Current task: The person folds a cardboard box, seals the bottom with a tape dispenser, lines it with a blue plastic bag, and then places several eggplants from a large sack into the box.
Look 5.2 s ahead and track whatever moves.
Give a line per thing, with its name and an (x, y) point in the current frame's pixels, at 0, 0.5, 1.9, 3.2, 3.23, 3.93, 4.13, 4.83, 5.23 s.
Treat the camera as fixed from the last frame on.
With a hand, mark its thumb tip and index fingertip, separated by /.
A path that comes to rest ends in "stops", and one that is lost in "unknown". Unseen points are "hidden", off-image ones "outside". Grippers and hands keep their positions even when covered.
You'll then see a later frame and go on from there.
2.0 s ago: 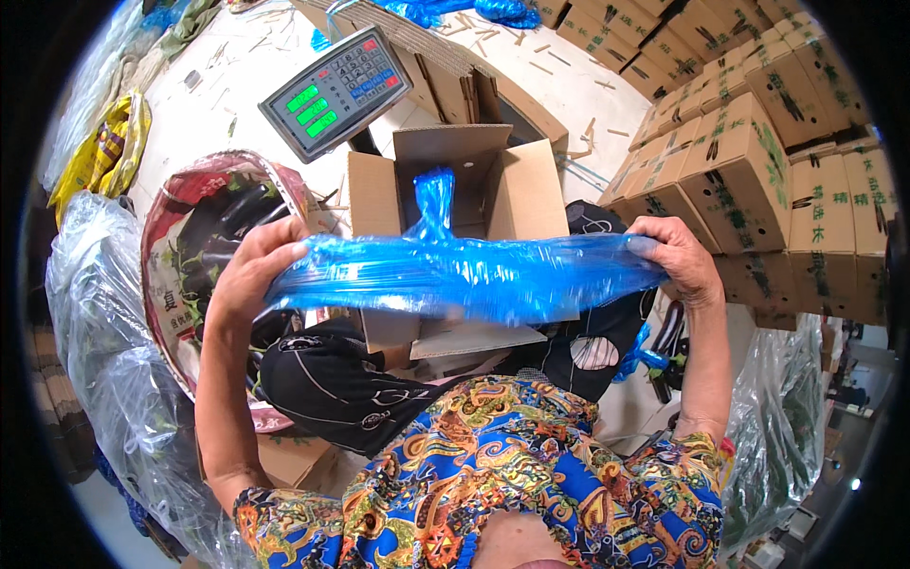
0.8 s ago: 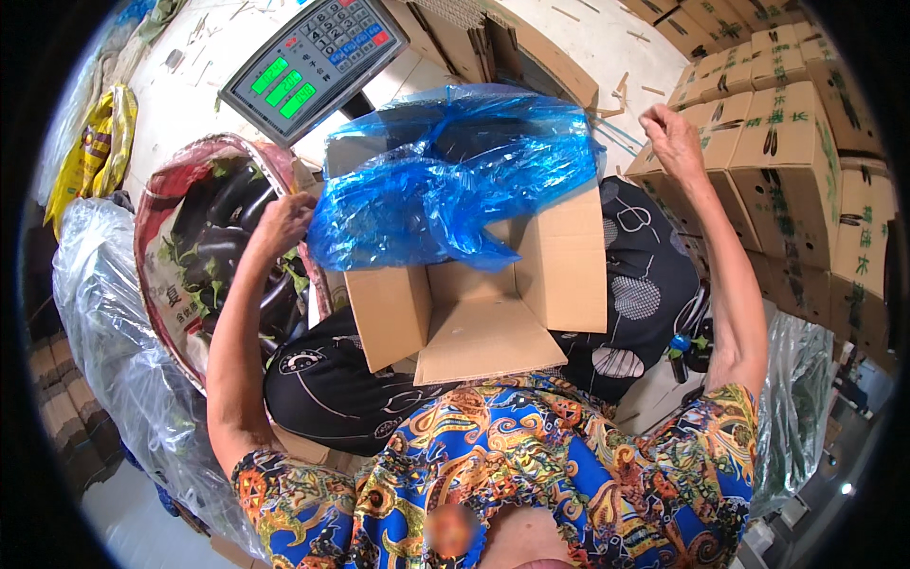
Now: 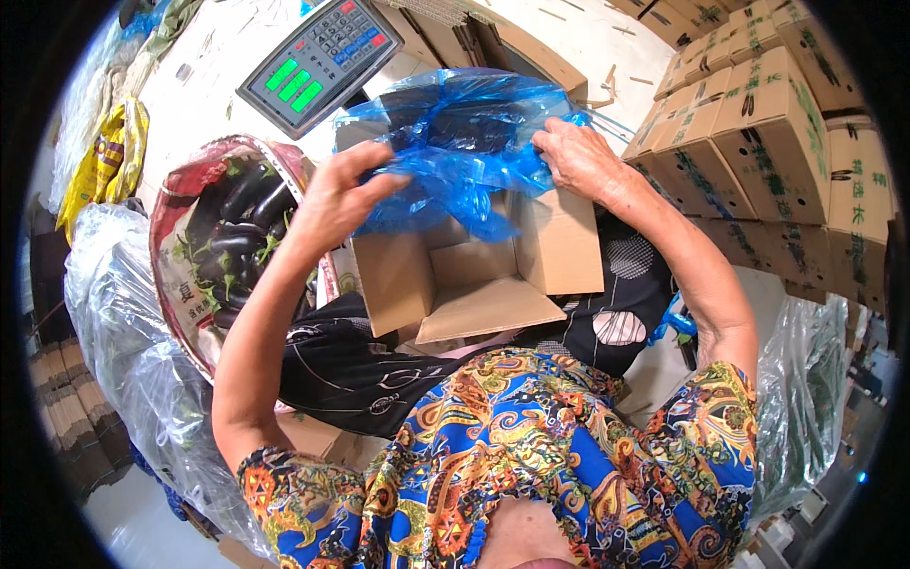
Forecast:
blue plastic bag: (462, 149) (442, 165) (460, 231) (452, 208) (452, 208) (470, 221) (458, 218) (461, 220) (453, 221)
open cardboard box: (473, 235) (473, 235) (473, 235) (473, 235) (473, 235) (470, 221) (457, 223) stops
left hand: (400, 180)/(397, 176) (356, 221)/(367, 232) (376, 365)/(386, 352) (315, 295)/(319, 285) (309, 279)/(311, 270) (390, 125)/(392, 117) (387, 118)/(383, 107) (354, 157)/(352, 144) (341, 158)/(314, 134)
right hand: (546, 151)/(536, 146) (489, 187)/(453, 148) (597, 343)/(590, 341) (540, 369)/(543, 361) (539, 380)/(539, 370) (559, 271)/(549, 266) (522, 254)/(513, 231) (463, 312)/(460, 302) (512, 232)/(505, 196)

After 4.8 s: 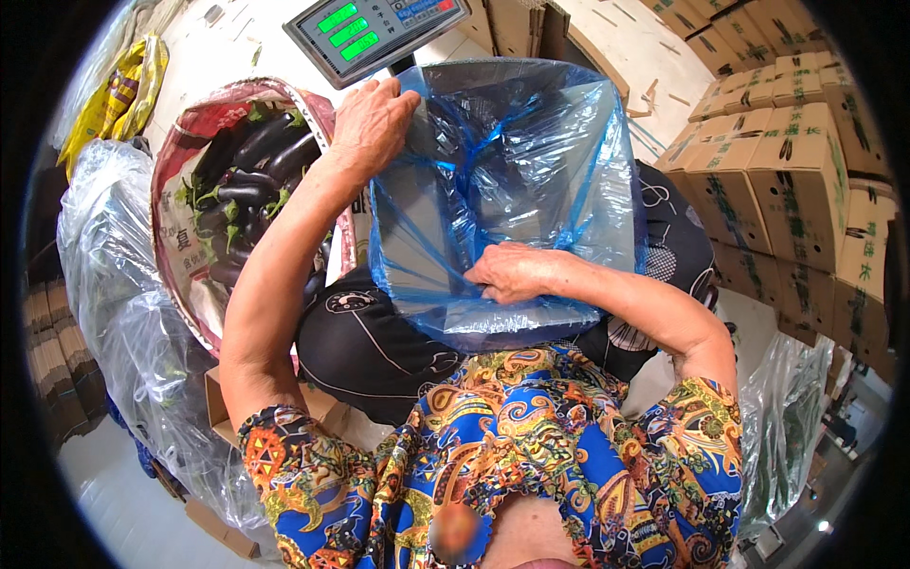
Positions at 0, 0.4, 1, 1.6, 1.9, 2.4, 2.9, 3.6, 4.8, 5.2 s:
blue plastic bag: (505, 202) (501, 201) (495, 198) (504, 208) (518, 184) (492, 196) (509, 184) (532, 158) (474, 191) (474, 191)
red and white woven sack: (242, 206) (242, 206) (242, 206) (242, 206) (242, 206) (242, 206) (242, 206) (253, 277) (271, 244) (271, 244)
dark purple eggplant: hidden hidden hidden hidden hidden hidden hidden (325, 306) (276, 255) (387, 178)
left hand: (402, 117)/(404, 103) (395, 114)/(367, 84) (422, 169)/(419, 149) (472, 188)/(490, 157) (434, 183)/(445, 180) (435, 198)/(439, 179) (357, 304)/(335, 272) (369, 349)/(365, 328) (248, 265)/(228, 248) (315, 154)/(322, 122)
right hand: (488, 296)/(486, 285) (558, 223)/(559, 186) (556, 186)/(594, 134) (539, 194)/(525, 171) (664, 122)/(652, 114) (542, 164)/(516, 142) (557, 215)/(554, 205) (510, 232)/(494, 222) (487, 202)/(481, 187) (386, 201)/(387, 145)

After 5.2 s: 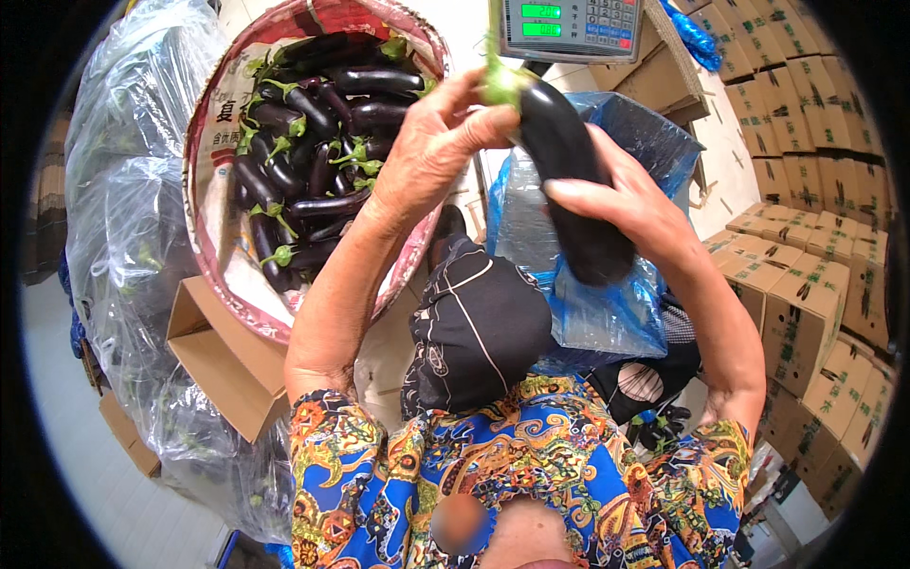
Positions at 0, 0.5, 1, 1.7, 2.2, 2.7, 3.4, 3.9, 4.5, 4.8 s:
dark purple eggplant: (572, 178) (628, 263) hidden hidden hidden hidden hidden hidden hidden hidden
dark purple eggplant: (378, 81) (378, 81) (367, 83) (362, 71) (617, 241) (576, 267) (577, 255) stops
thick purple eggplant: (380, 115) (380, 115) (380, 115) (380, 115) (380, 115) (380, 115) (386, 114) (365, 170) (376, 220) (383, 223)
left hand: (505, 108)/(503, 79) (366, 198)/(370, 192) (401, 114)/(409, 82) (313, 59)/(292, 40) (608, 131)/(595, 140) (395, 213)/(398, 210) (367, 148)/(354, 126) (327, 170)/(377, 170) (384, 240)/(363, 234) (387, 190)/(371, 185)
right hand: (567, 199)/(552, 140) (625, 249)/(614, 241) (533, 250)/(530, 238) (586, 252)/(583, 248) (603, 256)/(623, 200) (566, 246)/(585, 235) (602, 253)/(609, 226) (597, 226)/(595, 206) (599, 253)/(600, 232) (596, 260)/(596, 239)

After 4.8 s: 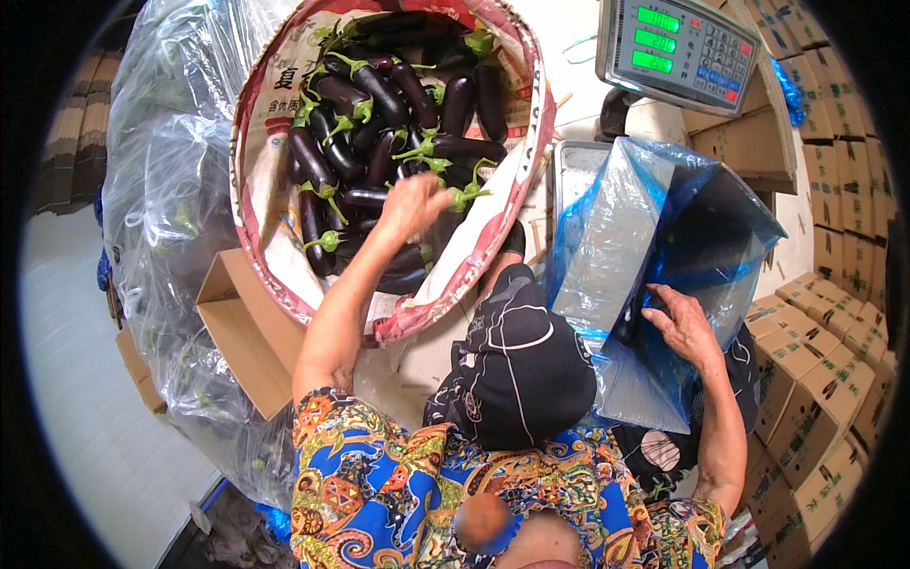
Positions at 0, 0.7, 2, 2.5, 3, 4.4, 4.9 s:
dark purple eggplant: (412, 38) (441, 59) (661, 266) (673, 255) (669, 266) (675, 261) (706, 276)
dark purple eggplant: (311, 158) (311, 158) (311, 158) (311, 158) (309, 155) (326, 164) (592, 199)
left hand: (453, 193)/(435, 183) (378, 58)/(385, 52) (445, 223)/(450, 210) (446, 190)/(449, 181) (321, 163)/(294, 153) (330, 149)/(337, 152) (547, 202)/(584, 151)
right hand: (650, 312)/(653, 288) (642, 311)/(646, 282) (656, 247)/(687, 238) (665, 282)/(674, 248) (671, 289)/(678, 252) (665, 288)/(669, 255) (715, 248)/(687, 220)

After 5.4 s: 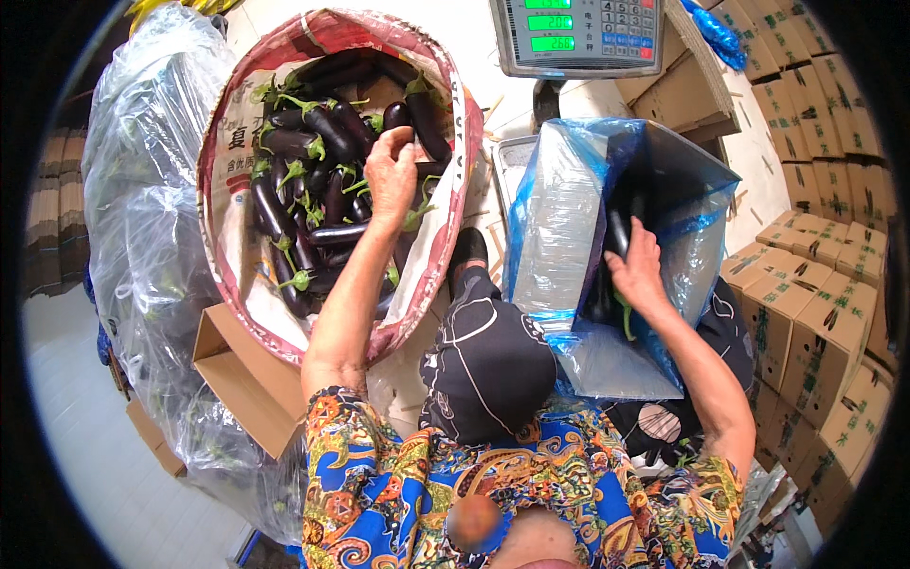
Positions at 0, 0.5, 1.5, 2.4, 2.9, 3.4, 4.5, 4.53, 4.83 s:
dark purple eggplant: (428, 125) (434, 140) (656, 243) (628, 228) (636, 225) stops
long dark eggplant: (395, 70) (395, 70) (395, 70) (395, 70) (398, 79) (377, 140) (591, 259) (592, 260) (602, 262)
left hand: (414, 144)/(412, 127) (432, 108)/(414, 86) (478, 220)/(486, 187) (408, 126)/(404, 113) (436, 114)/(441, 103) (282, 162)/(289, 154) (384, 221)/(391, 215) (386, 228)/(394, 222) (401, 236)/(407, 231)
right hand: (610, 255)/(637, 218) (597, 273)/(615, 225) (660, 228)/(646, 228) (577, 274)/(596, 225) (582, 288)/(598, 234) (584, 271)/(599, 224) (569, 282)/(593, 266) (571, 289)/(595, 270) (591, 309)/(610, 293)

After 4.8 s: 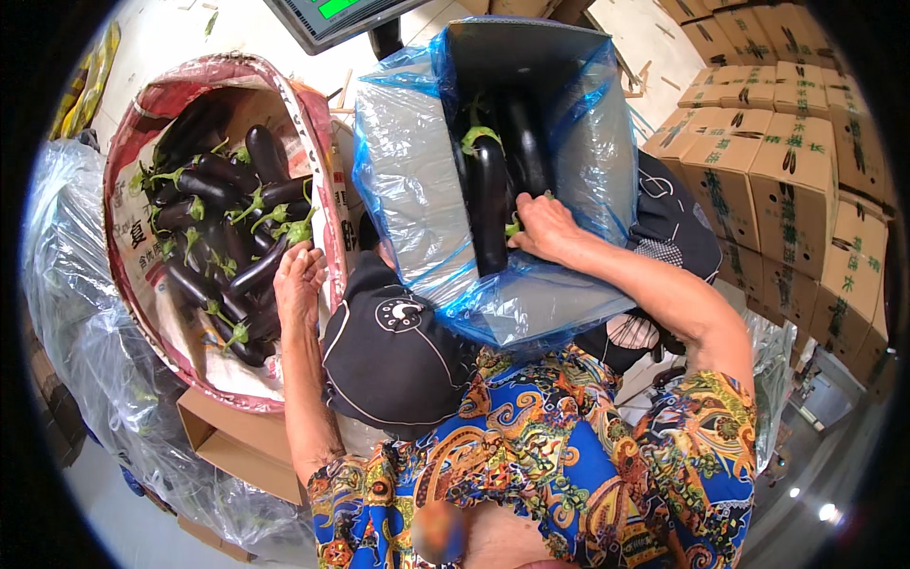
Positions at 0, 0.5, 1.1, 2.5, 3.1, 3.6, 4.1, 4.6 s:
red and white woven sack: (225, 228) (225, 228) (225, 228) (264, 241) (257, 233) stops
plump purple eggplant: hidden hidden (214, 191) (214, 191) (214, 191) (238, 194) (322, 199) (335, 210)
left hand: (303, 251)/(308, 244) (318, 258)/(323, 249) (245, 331)/(232, 334) (391, 243)/(365, 221) (170, 181)/(155, 179) (190, 166)/(175, 163) (231, 255)/(238, 228) (212, 158)/(198, 121)
right hand: (515, 240)/(529, 216) (514, 215)/(529, 195) (516, 183)/(519, 156) (504, 181)/(511, 153) (498, 190)/(508, 165) (494, 200)/(504, 171) (494, 199)/(501, 168) (495, 202)/(496, 166)

